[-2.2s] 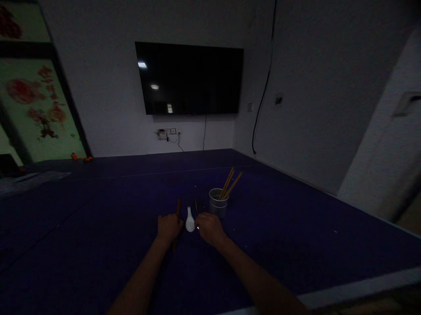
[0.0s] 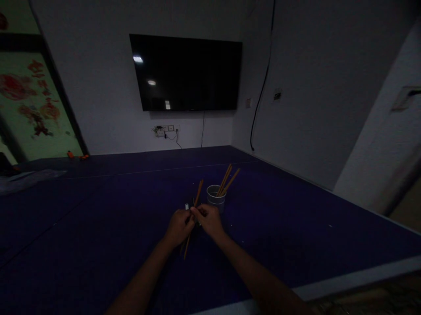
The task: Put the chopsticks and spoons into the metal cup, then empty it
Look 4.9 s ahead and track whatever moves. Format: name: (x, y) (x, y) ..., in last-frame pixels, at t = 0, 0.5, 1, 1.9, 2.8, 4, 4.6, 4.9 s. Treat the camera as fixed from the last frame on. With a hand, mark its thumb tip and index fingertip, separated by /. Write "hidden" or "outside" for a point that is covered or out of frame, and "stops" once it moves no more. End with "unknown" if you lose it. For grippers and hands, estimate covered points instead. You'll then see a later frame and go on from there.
dark brown chopsticks: (193, 218) (213, 203) (241, 184) (230, 184) stops
left hand: (193, 217)/(193, 223) (192, 216)/(191, 220) (186, 210)/(185, 215) (187, 213)/(186, 215) stops
right hand: (192, 208)/(196, 216) (213, 199)/(207, 204) (234, 185)/(231, 187) (223, 186)/(224, 191) (224, 186)/(225, 193) (226, 187)/(223, 192) stops

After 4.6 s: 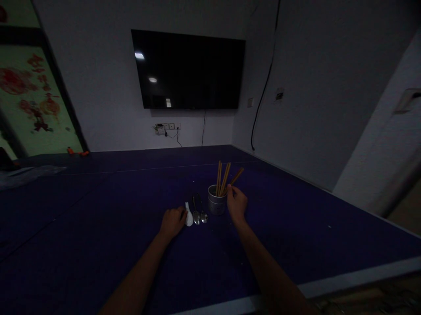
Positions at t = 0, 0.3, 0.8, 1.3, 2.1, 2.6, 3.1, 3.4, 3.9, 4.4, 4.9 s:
right hand: (230, 185)/(227, 188) (229, 186)/(225, 189) (238, 188)/(240, 179) (199, 213)/(193, 211) (197, 218)/(190, 215) (194, 219)/(192, 216) (193, 221)/(196, 221) stops

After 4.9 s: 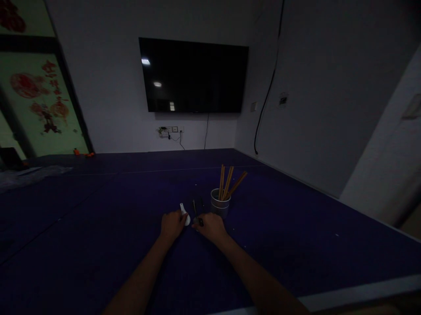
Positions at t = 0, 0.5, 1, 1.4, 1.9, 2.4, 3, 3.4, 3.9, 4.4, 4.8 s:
metal spoon: (195, 211) (195, 210) (195, 211) (195, 211) (195, 211) (195, 213) (191, 213) (189, 206) (185, 203) (177, 205) (171, 208)
left hand: (187, 214)/(181, 219) (187, 214)/(181, 220) (187, 215)/(181, 219) (187, 215)/(182, 219) (187, 215)/(181, 220) (187, 215)/(181, 220) (188, 215)/(182, 221) (190, 216)/(186, 220) (189, 207)/(190, 214) (176, 200)/(178, 209) (173, 200)/(173, 209)
right hand: (193, 226)/(199, 224) (193, 226)/(200, 225) (193, 226)/(199, 225) (194, 225)/(200, 225) (195, 226)/(199, 226) (193, 227)/(198, 226) (193, 226)/(196, 226) (192, 221)/(194, 221) (191, 219)/(191, 212) (201, 204)/(197, 211) (196, 209)/(199, 216)

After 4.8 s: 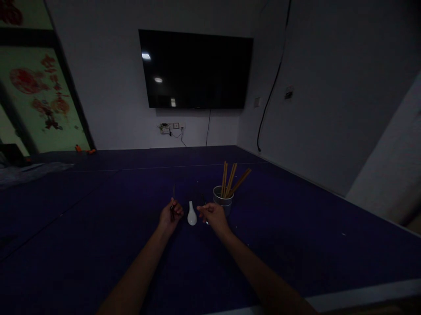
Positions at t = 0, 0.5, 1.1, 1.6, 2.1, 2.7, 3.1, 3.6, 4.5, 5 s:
white ceramic spoon: (192, 216) (192, 216) (192, 216) (192, 216) (193, 216) (192, 213) (193, 213) (193, 213) (188, 201) (191, 210)
metal spoon: (173, 205) (178, 202) (209, 196) (229, 193) hidden hidden hidden hidden hidden hidden
left hand: (174, 197)/(174, 206) (181, 204)/(176, 212) (183, 200)/(188, 209) (191, 213)/(187, 220) (195, 215)/(189, 221) (200, 219)/(196, 210) (201, 222)/(198, 211) (197, 222)/(195, 214) (181, 200)/(189, 199) (185, 202)/(196, 207)
right hand: (198, 206)/(200, 213) (198, 206)/(201, 213) (228, 191)/(219, 193) (237, 188)/(231, 192) (232, 189)/(238, 184) (231, 189)/(235, 186) (219, 198)/(221, 189) (197, 214)/(192, 206) (201, 207)/(198, 210) (203, 201)/(199, 202)

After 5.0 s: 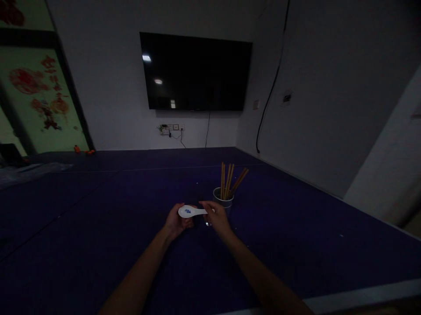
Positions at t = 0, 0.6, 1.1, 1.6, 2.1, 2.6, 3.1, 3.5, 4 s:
white ceramic spoon: (191, 212) (220, 193) (227, 194) (226, 196) (224, 197) stops
metal spoon: (207, 222) (207, 222) (207, 222) (207, 222) (207, 222) (206, 215) (205, 210) (203, 213) (190, 207)
left hand: (185, 204)/(196, 209) (183, 203)/(184, 214) (192, 213)/(189, 222) (193, 215)/(189, 223) (194, 216)/(190, 225) (193, 216)/(190, 223) (194, 216)/(190, 223) (194, 216)/(191, 223) (195, 211)/(193, 219)
right hand: (203, 203)/(198, 203) (225, 201)/(220, 196) (225, 193)/(224, 193) (224, 195)/(224, 194) (223, 195)/(225, 191) (199, 215)/(200, 213) (202, 221)/(207, 222) (204, 221)/(206, 221) (198, 222)/(198, 218)

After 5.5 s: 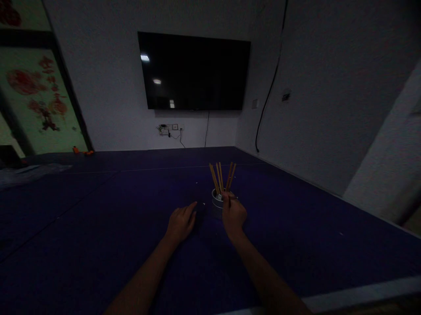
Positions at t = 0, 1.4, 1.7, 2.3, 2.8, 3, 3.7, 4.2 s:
dark brown chopsticks: (230, 182) (230, 182) (230, 182) (230, 182) (230, 182) (230, 182) (233, 182) (248, 179)
white ceramic spoon: (220, 197) (220, 197) (220, 197) (220, 197) (220, 197) (220, 197) (224, 196) (237, 192)
metal cup: (220, 203) (220, 203) (220, 203) (220, 203) (220, 203) (220, 203) (226, 200) (239, 197)
left hand: (194, 214)/(197, 203) (197, 222)/(198, 212) (195, 220)/(197, 216) (194, 216)/(197, 211) (196, 215)/(196, 214) (196, 215)/(196, 215) (196, 215)/(195, 216) (196, 216)/(195, 218)
right hand: (226, 194)/(221, 195) (190, 221)/(193, 224) (189, 221)/(193, 224) (194, 215)/(194, 217) (207, 208)/(205, 199) (217, 199)/(236, 188) (217, 198)/(231, 191) (229, 193)/(246, 189)

